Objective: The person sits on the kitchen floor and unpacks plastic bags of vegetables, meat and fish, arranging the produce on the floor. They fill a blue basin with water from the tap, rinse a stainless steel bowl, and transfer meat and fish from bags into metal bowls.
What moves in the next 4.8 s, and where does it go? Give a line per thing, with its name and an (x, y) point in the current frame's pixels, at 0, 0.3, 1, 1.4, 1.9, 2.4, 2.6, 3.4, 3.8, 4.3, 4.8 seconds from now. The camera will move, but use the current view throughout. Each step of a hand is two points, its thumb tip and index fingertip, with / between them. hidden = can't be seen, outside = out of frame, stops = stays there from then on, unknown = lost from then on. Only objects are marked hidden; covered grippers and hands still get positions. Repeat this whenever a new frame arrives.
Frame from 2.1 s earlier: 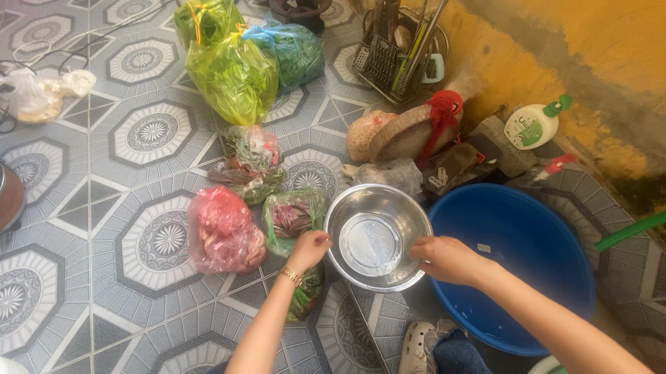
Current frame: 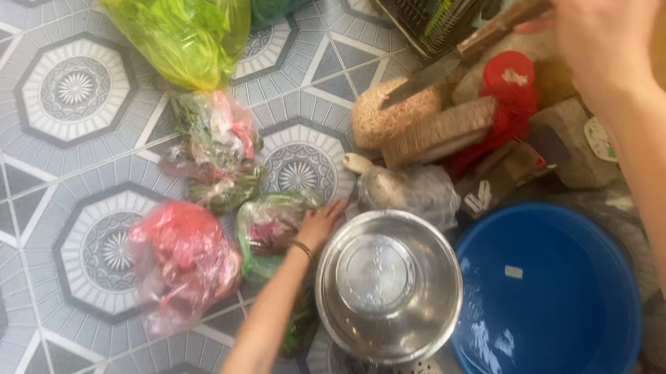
knife with wooden handle: (458, 54) (547, 82) (184, 244) (334, 263) (80, 265) (189, 220) (196, 236) (163, 304) outside (140, 304) outside
left hand: (336, 224)/(343, 203) (272, 237)/(280, 226) (163, 333)/(168, 305) (126, 278)/(126, 263) outside outside outside outside outside outside outside
right hand: (571, 1)/outside (557, 147)/(533, 112) (246, 321)/(250, 305) (267, 225)/(271, 230) (150, 302)/(163, 299) (230, 252)/(240, 250) (234, 261)/(239, 258) (198, 334)/(211, 328) outside (164, 338)/(167, 335) outside

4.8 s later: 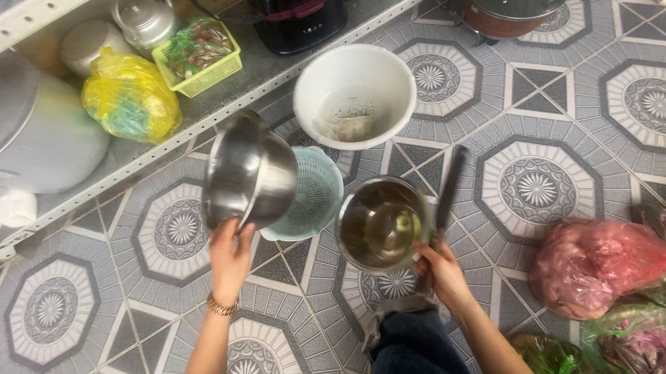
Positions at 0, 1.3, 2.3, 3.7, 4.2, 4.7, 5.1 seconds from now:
knife with wooden handle: (445, 208) outside outside outside outside outside outside
small stainless steel bowl: (384, 224) (290, 204) stops
medium stainless steel bowl: (250, 175) (494, 282) (495, 288) stops
small green plastic bag: (546, 355) (546, 355) outside (504, 367) (497, 362) (492, 362) (509, 368)
left hand: (253, 226)/(246, 222) (445, 312)/(464, 308) (502, 372)/(509, 360) (477, 323)/(477, 323) (465, 340)/(458, 323) (441, 365)/(457, 347) (481, 321)/(475, 313)
right hand: (417, 246)/(417, 244) outside outside outside outside outside outside

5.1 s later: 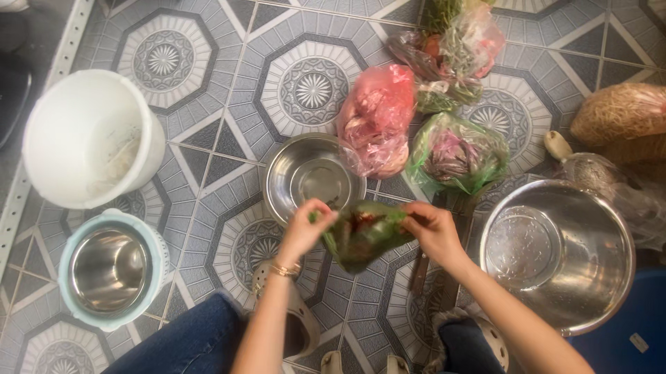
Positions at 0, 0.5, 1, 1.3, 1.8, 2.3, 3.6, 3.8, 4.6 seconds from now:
small green plastic bag: (364, 234) (323, 197) (315, 179) (315, 168) (310, 179) (326, 167) (399, 223) (398, 228) (409, 229)
pink-purple plastic bag: (454, 156) (454, 156) (454, 156) (454, 156) (454, 156) (454, 156) (454, 156) (454, 156) (445, 168)
cut fish chunks: hidden (317, 159) (315, 195) stops
left hand: (334, 216)/(330, 213) (323, 220)/(311, 209) (293, 177)/(297, 183) (289, 156)/(295, 162) (301, 163)/(300, 161) (309, 195)/(308, 198) (388, 230)/(386, 201) (389, 233)/(387, 218) (400, 235)/(396, 224)
right hand: (401, 219)/(397, 216) (325, 181)/(331, 186) (348, 155)/(354, 152) (337, 173)/(354, 151) (323, 173)/(324, 169) (346, 160)/(343, 153) (401, 223)/(398, 211) (406, 215)/(399, 208) (448, 173)/(447, 172)

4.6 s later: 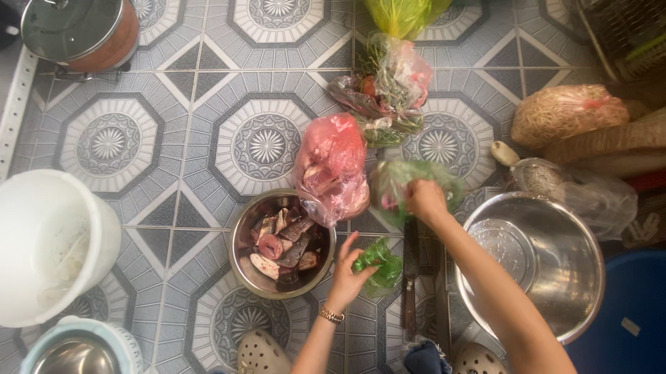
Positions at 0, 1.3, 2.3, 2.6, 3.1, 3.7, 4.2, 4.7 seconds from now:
knife with wooden handle: (410, 272) (410, 272) (410, 272) (410, 272) (410, 272) (410, 272) (399, 262) (403, 270)
small green plastic bag: (379, 266) (337, 298) hidden hidden hidden hidden hidden hidden
large translucent green plastic bag: (414, 190) (366, 300) (350, 311) (352, 316) (327, 288) (342, 311) (354, 326) (354, 326)
pink-purple plastic bag: (404, 192) (377, 268) (412, 240) (407, 241) (387, 281) (364, 282) (368, 280) (365, 284)
left hand: (376, 268)/(371, 258) (328, 303)/(328, 288) (297, 313)/(297, 301) (342, 312)/(333, 304) (367, 289)/(343, 261) (360, 318)/(356, 309) (355, 294)/(358, 265) (360, 284)/(357, 277)
right hand: (408, 196)/(407, 195) (405, 251)/(406, 243) (427, 229)/(429, 230) (437, 233)/(440, 235) (410, 275)/(413, 272) (368, 292)/(363, 280) (395, 300)/(405, 283) (408, 305)/(410, 299)

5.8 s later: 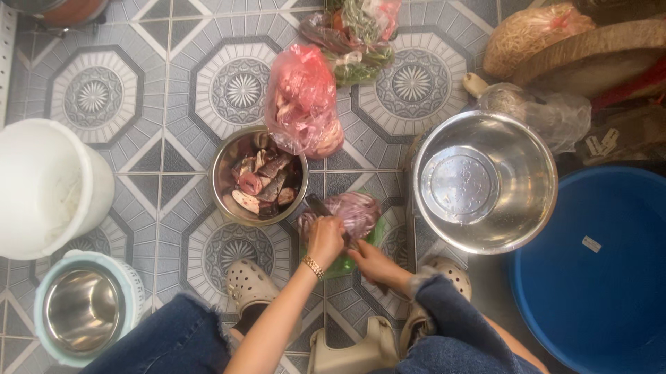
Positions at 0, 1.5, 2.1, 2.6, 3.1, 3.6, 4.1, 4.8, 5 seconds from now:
knife with wooden handle: (335, 225) (375, 167) stops
pink-purple plastic bag: (343, 217) (334, 220) (286, 176) (267, 168) (265, 173) (264, 162) (252, 155) (245, 162) (239, 159)
pile of small silver fish: hidden (324, 218) (280, 190) (256, 165) (256, 186) stops
left hand: (336, 226)/(336, 228) (292, 214)/(300, 214) (263, 197)/(268, 190) (281, 200)/(276, 201) (259, 153)/(258, 151) (253, 151)/(243, 129) (247, 152)/(245, 144) (239, 164)/(245, 155) (226, 160)/(233, 149)
right hand: (349, 255)/(353, 257) (381, 210)/(375, 199) (256, 124)/(264, 140) (282, 173)/(284, 165) (287, 156)/(280, 152) (256, 136)/(247, 132) (247, 127)/(246, 120) (266, 148)/(261, 147) (263, 145)/(255, 144)

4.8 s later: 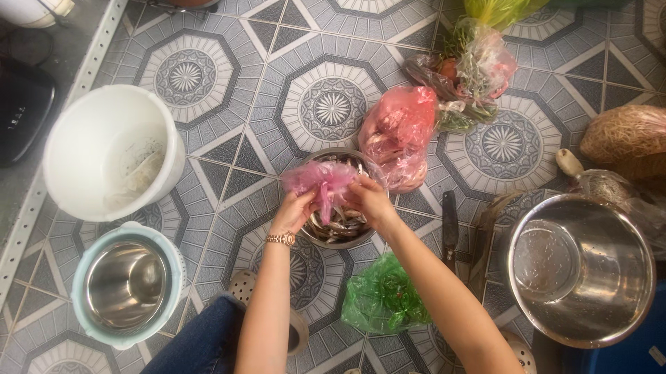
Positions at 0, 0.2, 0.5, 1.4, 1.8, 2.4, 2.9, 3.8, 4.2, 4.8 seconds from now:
pink-purple plastic bag: (322, 184) (318, 179) (318, 171) (418, 266) (393, 276) hidden hidden hidden (381, 289) (381, 289)
white plastic basin: (113, 153) (113, 153) (113, 153) (113, 153) (113, 153) (113, 153) (113, 153) (126, 144) (139, 137) (219, 143)
small clear bag of pale food: (135, 180) (135, 180) (135, 180) (135, 180) (135, 180) (149, 174) (71, 172) (111, 308) stops
left hand: (315, 184)/(321, 176) (304, 177)/(312, 167) (309, 168)/(315, 163) (358, 255)/(361, 239) (259, 189)/(254, 181) (151, 195)/(137, 206) (91, 187)/(81, 189) (157, 179)/(167, 181) (178, 200)/(179, 202) (203, 277)/(212, 276)
right hand: (348, 177)/(341, 173) (348, 174)/(339, 170) (353, 189)/(343, 173) (436, 251)/(430, 253) (393, 270)/(383, 244) (342, 252)/(340, 247) (343, 248)/(342, 243) (330, 256)/(328, 250) (346, 254)/(347, 256) (339, 252)/(336, 256)

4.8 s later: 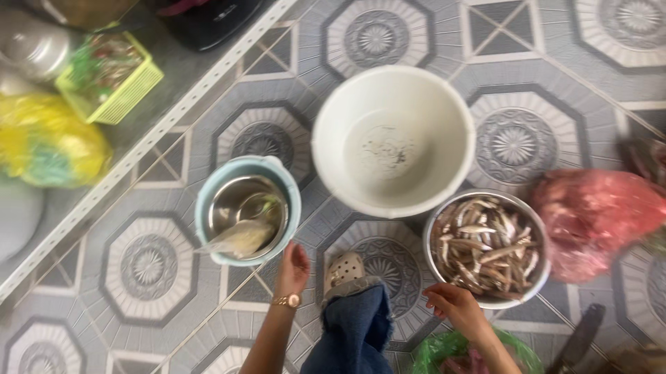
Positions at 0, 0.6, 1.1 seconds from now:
small clear bag of pale food: (239, 239) (239, 239) (211, 210)
left hand: (293, 236)/(299, 238) (273, 233)/(278, 233) (263, 222)/(259, 213)
right hand: (430, 296)/(424, 296) (404, 283)/(399, 282) (384, 274)/(381, 277)

